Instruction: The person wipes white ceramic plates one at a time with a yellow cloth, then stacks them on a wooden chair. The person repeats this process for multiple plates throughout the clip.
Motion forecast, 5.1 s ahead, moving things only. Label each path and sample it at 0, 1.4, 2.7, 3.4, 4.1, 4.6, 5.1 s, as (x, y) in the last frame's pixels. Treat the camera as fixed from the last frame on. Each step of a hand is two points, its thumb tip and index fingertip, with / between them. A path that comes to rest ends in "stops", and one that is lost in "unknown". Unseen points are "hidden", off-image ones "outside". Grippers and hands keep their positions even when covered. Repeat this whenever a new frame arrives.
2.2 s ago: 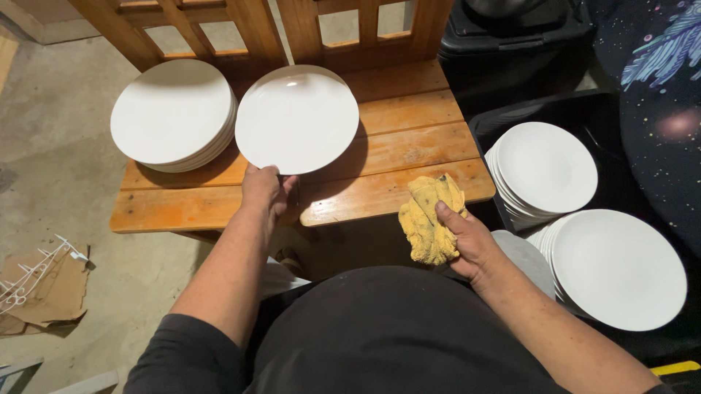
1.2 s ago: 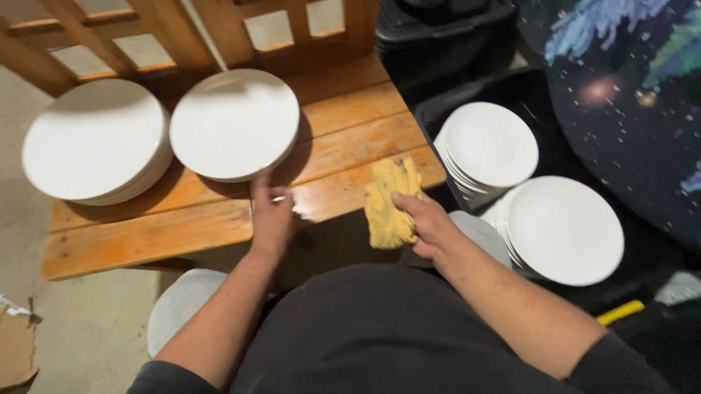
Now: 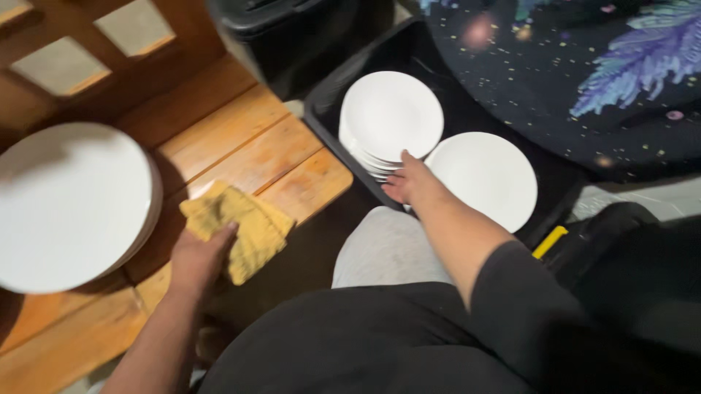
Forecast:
yellow cloth: (241, 227) (219, 229) (255, 217) (237, 199) (207, 191) (196, 203) (258, 132)
white ceramic plate: (394, 116) (304, 116) (277, 169) (244, 188) stops
left hand: (235, 225)/(223, 218) (200, 230)/(187, 211) (243, 205)/(241, 180) (195, 226)/(164, 202) (253, 268)/(177, 216) (251, 265)/(196, 218) (248, 274)/(174, 209)
right hand: (405, 152)/(395, 171) (352, 154)/(341, 158) (282, 208)/(273, 184) (261, 191)/(257, 155) (209, 237)/(187, 188) (204, 251)/(186, 197) (258, 171)/(245, 127)

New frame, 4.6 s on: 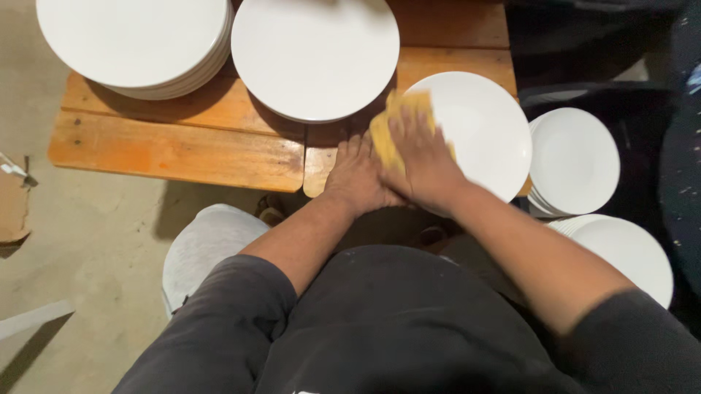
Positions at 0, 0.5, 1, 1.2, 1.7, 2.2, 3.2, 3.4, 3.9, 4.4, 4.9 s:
yellow cloth: (403, 129) (488, 102) (424, 195) (516, 173) (482, 105) (440, 186) (583, 174) (570, 161) outside outside (424, 157)
white ceramic plate: (459, 142) (459, 142) (459, 142) (459, 142) (459, 142) (459, 142) (562, 87) (565, 96) (578, 89) (517, 142) (470, 112)
left hand: (409, 210)/(382, 140) (417, 218)/(390, 123) (407, 204)/(388, 116) (411, 210)/(385, 121) (413, 215)/(395, 128) (396, 212)/(402, 143) (504, 124)/(529, 101) (473, 158)/(523, 119) (477, 283)/(514, 122) (455, 304)/(497, 204) (396, 255)/(431, 185)
right hand: (381, 172)/(396, 118) (460, 135)/(476, 90) (439, 214)/(427, 186) (529, 163)/(506, 159) (445, 130)/(469, 89) (426, 231)/(424, 180) (523, 252)/(612, 178) (508, 241)/(567, 190) outside (669, 109)/outside (381, 295)/(392, 242)

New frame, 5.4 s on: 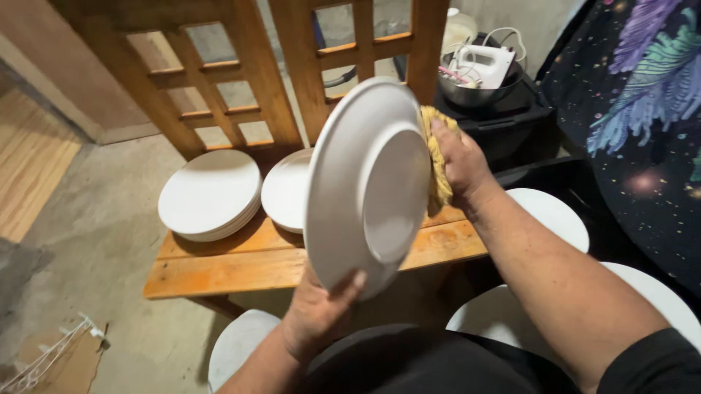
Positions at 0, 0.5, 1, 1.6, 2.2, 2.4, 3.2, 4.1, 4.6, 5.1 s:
yellow cloth: (437, 159) (408, 111) (420, 194) (430, 261) (395, 251) (394, 255) (393, 255) (397, 245) (385, 231) (381, 236)
white ceramic plate: (367, 188) (397, 204) (429, 188) (374, 212) (309, 189) (305, 190) (305, 183) (297, 179) stops
left hand: (365, 278)/(357, 237) (372, 262)/(378, 226) (384, 261)/(410, 242) (298, 224)/(305, 214) (272, 220)/(280, 215) (272, 216)/(278, 210) (273, 210)/(268, 204) (363, 237)/(352, 210) (371, 231)/(374, 226) (371, 237)/(365, 232)
right hand: (437, 115)/(413, 115) (427, 124)/(427, 86) (441, 192)/(414, 190) (417, 223)/(398, 213) (403, 229)/(385, 232) (403, 233)/(385, 236) (401, 235)/(386, 236) (405, 225)/(381, 230) (440, 295)/(431, 259) (504, 218)/(500, 202)

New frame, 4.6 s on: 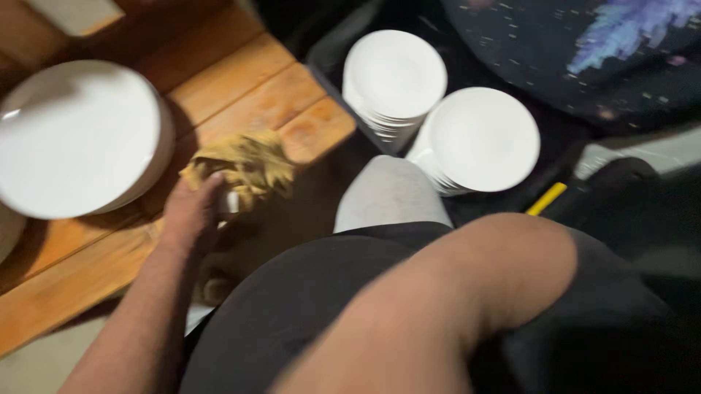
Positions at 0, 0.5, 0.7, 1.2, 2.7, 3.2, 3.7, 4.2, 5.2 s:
yellow cloth: (241, 166) (246, 168) (246, 170) (248, 171) (185, 182) (215, 194) (257, 179) (260, 166) (216, 162)
white ceramic plate: (485, 139) (485, 139) (485, 139) (494, 138) (316, 88) (280, 142) (252, 149) stops
left hand: (220, 176)/(223, 165) (232, 177)/(225, 170) (232, 178)/(220, 171) (237, 178)/(223, 172) (163, 199)/(169, 177) (188, 206)/(206, 187) (227, 185)/(247, 167) (219, 176)/(200, 155) (264, 220)/(219, 179)
right hand: (283, 290)/(256, 242) (370, 98)/(362, 76) (470, 126)/(512, 113) (488, 167)/(525, 164) (370, 114)/(370, 101) (331, 154)/(329, 150) (296, 148)/(299, 115) (275, 159)/(263, 108) (228, 192)/(212, 155)

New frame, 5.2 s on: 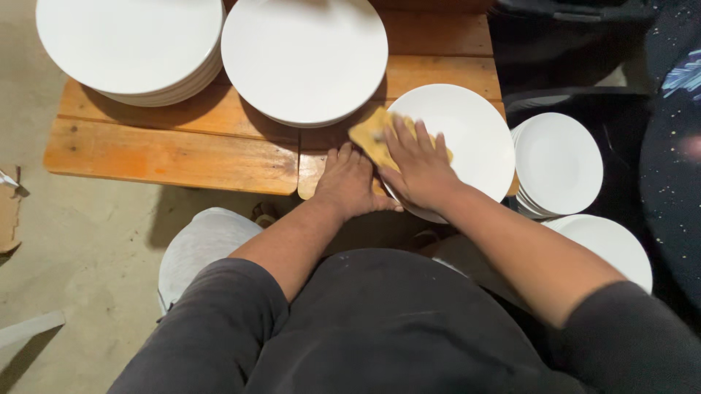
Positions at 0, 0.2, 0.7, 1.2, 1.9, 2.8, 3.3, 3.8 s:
yellow cloth: (389, 140) (379, 152) (388, 169) (452, 99) (456, 218) (487, 155) (475, 152) (468, 166)
white ceramic plate: (447, 153) (447, 153) (447, 153) (447, 153) (437, 155) (502, 146) (476, 162) (490, 170)
left hand: (397, 213)/(374, 154) (389, 202)/(380, 155) (378, 204)/(376, 127) (398, 211)/(379, 134) (411, 197)/(444, 164) (453, 172)/(468, 146) (429, 186)/(435, 156) (448, 219)/(448, 181)
right hand: (383, 171)/(387, 132) (382, 185)/(380, 144) (390, 200)/(385, 161) (429, 119)/(446, 81) (458, 227)/(456, 201) (483, 204)/(515, 153) (487, 193)/(484, 138) (462, 237)/(465, 182)

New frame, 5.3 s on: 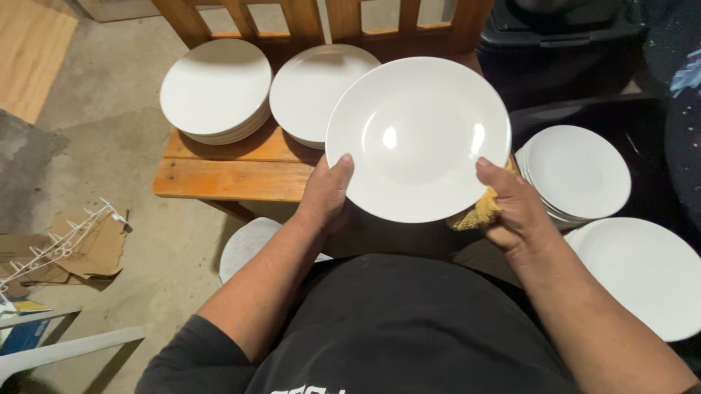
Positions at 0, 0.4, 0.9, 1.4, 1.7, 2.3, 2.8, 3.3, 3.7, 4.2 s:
yellow cloth: (483, 208) (441, 184) (435, 192) (432, 196) (435, 200) (438, 196) (455, 180) (428, 175) stops
white ceramic plate: (418, 139) (348, 117) (325, 108) (328, 102) (326, 98) (328, 90) stops
left hand: (350, 155)/(355, 147) (305, 147)/(311, 143) (294, 136)/(300, 139) (291, 133)/(282, 132) (291, 127)/(277, 131) (329, 142)/(294, 143) (442, 171)/(442, 160) (417, 169)/(415, 163) (411, 170)/(410, 165) (409, 173)/(407, 170)
right hand: (481, 162)/(465, 159) (451, 168)/(434, 170) (443, 180)/(426, 182) (441, 182)/(422, 186) (444, 185)/(422, 188) (451, 180)/(428, 183) (511, 166)/(479, 171) (604, 286)/(575, 278) (594, 282)/(566, 288) (610, 306)/(584, 311)

